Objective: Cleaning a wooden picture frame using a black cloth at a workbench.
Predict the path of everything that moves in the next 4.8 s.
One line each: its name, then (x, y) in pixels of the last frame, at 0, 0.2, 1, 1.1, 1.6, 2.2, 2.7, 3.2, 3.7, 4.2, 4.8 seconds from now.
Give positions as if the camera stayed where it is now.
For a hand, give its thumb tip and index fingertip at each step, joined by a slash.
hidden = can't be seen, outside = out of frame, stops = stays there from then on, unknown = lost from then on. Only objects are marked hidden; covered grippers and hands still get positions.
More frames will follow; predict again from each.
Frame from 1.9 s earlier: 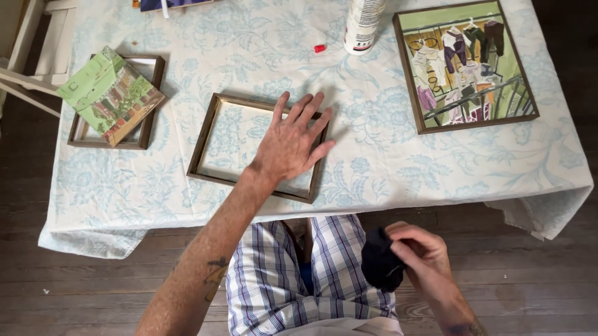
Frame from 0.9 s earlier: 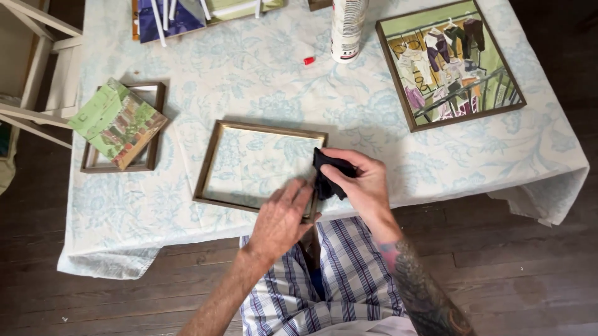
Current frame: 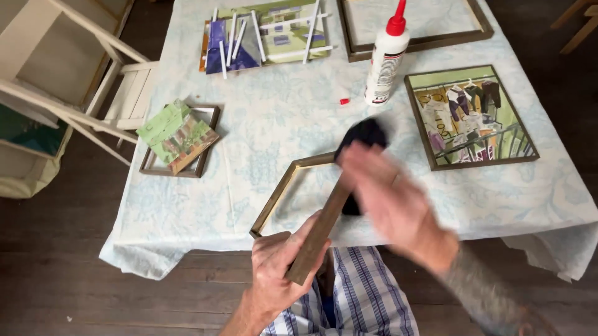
empty wooden picture frame: (313, 201) (312, 201) (310, 194) (316, 199) (315, 201) (318, 204) (307, 216) (309, 220) (307, 209) (303, 205) (297, 196)
black cloth: (361, 149) (356, 147) (331, 179) (321, 233) (346, 162) (303, 210) (340, 179) (339, 177) (318, 204) (294, 223) (304, 206)
left hand: (321, 250)/(313, 229) (321, 252)/(310, 220) (322, 242)/(311, 252) (322, 242)/(311, 255) (329, 239)/(319, 223) (329, 250)/(319, 247) (322, 245)/(309, 257) (322, 257)/(311, 232) (315, 244)/(309, 221) (312, 252)/(304, 247) (314, 245)/(286, 246)
right hand: (343, 209)/(335, 191) (335, 221)/(330, 202) (334, 256)/(326, 230) (331, 265)/(321, 242) (348, 228)/(336, 203) (333, 247)/(324, 229) (361, 244)/(339, 229) (350, 216)/(337, 199) (330, 234)/(320, 213) (331, 245)/(309, 232) (330, 230)/(310, 210)

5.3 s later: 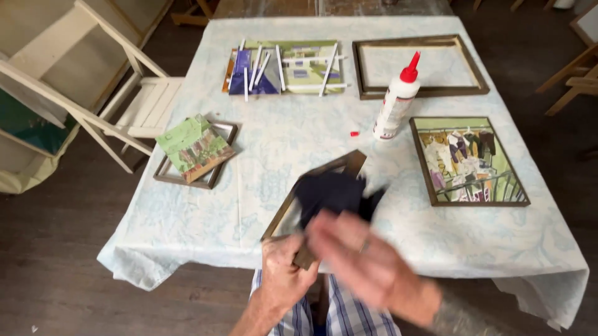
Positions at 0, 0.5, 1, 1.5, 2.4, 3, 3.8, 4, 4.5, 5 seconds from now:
empty wooden picture frame: (313, 207) (313, 217) (308, 215) (285, 224) (278, 225) (268, 227) (293, 194) (306, 203) (309, 205) (312, 205)
black cloth: (335, 198) (364, 181) (342, 230) (330, 253) (331, 266) (337, 260) (317, 256) (312, 258) (340, 217) (302, 254)
left hand: (329, 243)/(320, 214) (323, 246)/(323, 224) (323, 250)/(310, 251) (301, 237)/(310, 227) (304, 236)/(312, 232) (259, 204)/(272, 205) (258, 191)/(283, 200) (242, 198)/(261, 212) (249, 203)/(263, 205) (250, 202)/(264, 212)
right hand: (320, 268)/(322, 233) (339, 233)/(327, 206) (341, 220)/(342, 207) (337, 208)/(334, 208) (333, 205)/(324, 185) (347, 222)/(339, 213) (335, 257)/(335, 240) (337, 260)/(336, 254) (335, 234)/(334, 227) (320, 257)/(307, 245)

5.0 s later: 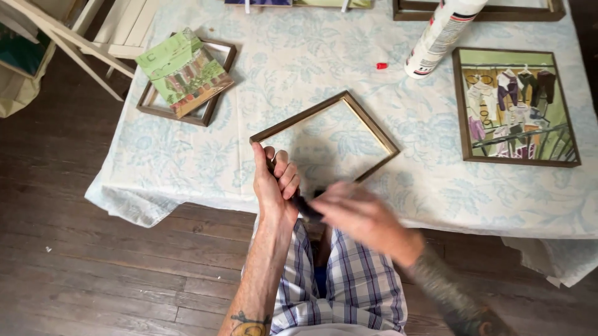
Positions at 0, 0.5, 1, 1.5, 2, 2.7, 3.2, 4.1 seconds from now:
empty wooden picture frame: (324, 151) (319, 148) (317, 149) (348, 142) (347, 149) (349, 148) (350, 147) (346, 138)
black cloth: (310, 206) (327, 186) (304, 206) (340, 198) (424, 142) (405, 137) (401, 140) (341, 192)
left hand: (251, 144)/(268, 157) (248, 149)/(264, 162) (244, 149)/(264, 159) (319, 206)/(328, 182) (348, 222)/(342, 193) (354, 222)/(339, 181) (354, 222)/(338, 179) (349, 209)/(335, 160)
right hand: (330, 210)/(316, 197) (341, 198)/(334, 193) (326, 208)/(316, 201) (361, 209)/(347, 198) (427, 140)/(421, 130) (415, 162)/(402, 152) (405, 180)/(392, 161) (367, 193)/(348, 184)

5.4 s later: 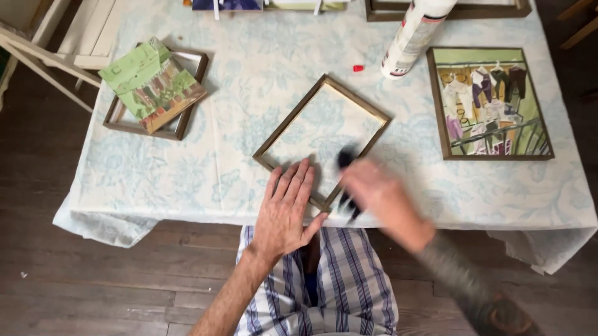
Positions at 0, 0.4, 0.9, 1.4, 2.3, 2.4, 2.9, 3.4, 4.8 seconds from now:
black cloth: (348, 173) (385, 137) (371, 135) (381, 123) (372, 274) (378, 280) (380, 284) (407, 255) (369, 143)
left hand: (330, 214)/(313, 168) (331, 218)/(315, 172) (331, 216)/(317, 171) (330, 217)/(316, 172) (375, 161)/(385, 139) (383, 154)/(393, 129) (365, 195)/(373, 160) (328, 243)/(331, 206) (357, 118)/(370, 98)
right hand: (339, 187)/(335, 184) (386, 142)/(374, 139) (391, 157)/(369, 144) (384, 137)/(377, 126) (373, 267)/(369, 252) (382, 273)/(376, 258) (386, 277)/(379, 262) (415, 237)/(408, 227) (383, 127)/(384, 125)

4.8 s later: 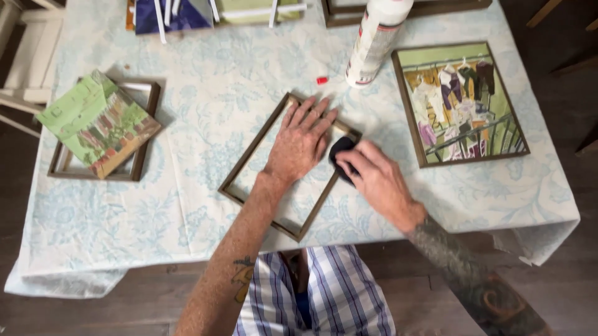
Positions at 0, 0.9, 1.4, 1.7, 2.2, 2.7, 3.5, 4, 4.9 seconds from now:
black cloth: (343, 156) (333, 161) (331, 165) (349, 129) (359, 145) (360, 140) (298, 222) (296, 226) (345, 158)
right hand: (355, 137)/(356, 135) (337, 163)/(335, 155) (334, 162)/(334, 159) (349, 147)/(347, 139) (355, 136)/(357, 131) (355, 139)/(358, 136) (293, 223)/(303, 223) (300, 222)/(306, 220) (335, 152)/(348, 158)

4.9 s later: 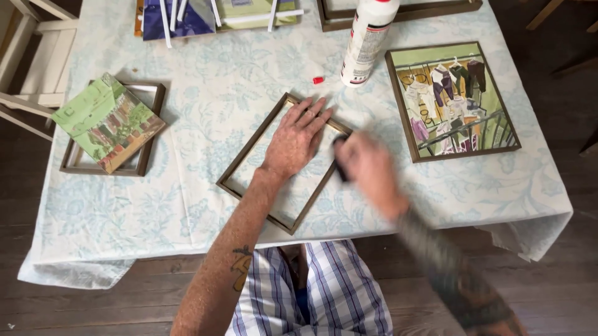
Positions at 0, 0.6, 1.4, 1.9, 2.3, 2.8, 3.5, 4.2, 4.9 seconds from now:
empty wooden picture frame: (288, 161) (286, 162) (287, 161) (285, 159) (284, 160) (284, 160) (283, 175) (284, 182) (267, 184)
black cloth: (342, 156) (303, 201) (350, 153) (307, 188) (330, 282) (353, 296) (359, 152) (290, 213) (311, 114)
left hand: (321, 130)/(335, 111) (322, 130)/(333, 112) (321, 130)/(334, 112) (320, 129)/(329, 109) (318, 157)/(341, 140) (326, 164)/(349, 145) (297, 243)/(301, 219) (283, 231)/(272, 209) (265, 229)/(248, 207)
right hand: (333, 150)/(345, 156) (303, 203)/(312, 204) (329, 150)/(345, 156) (305, 198)/(310, 187) (321, 272)/(331, 279) (350, 275)/(357, 286) (352, 137)/(363, 130) (297, 204)/(293, 193) (330, 130)/(308, 111)

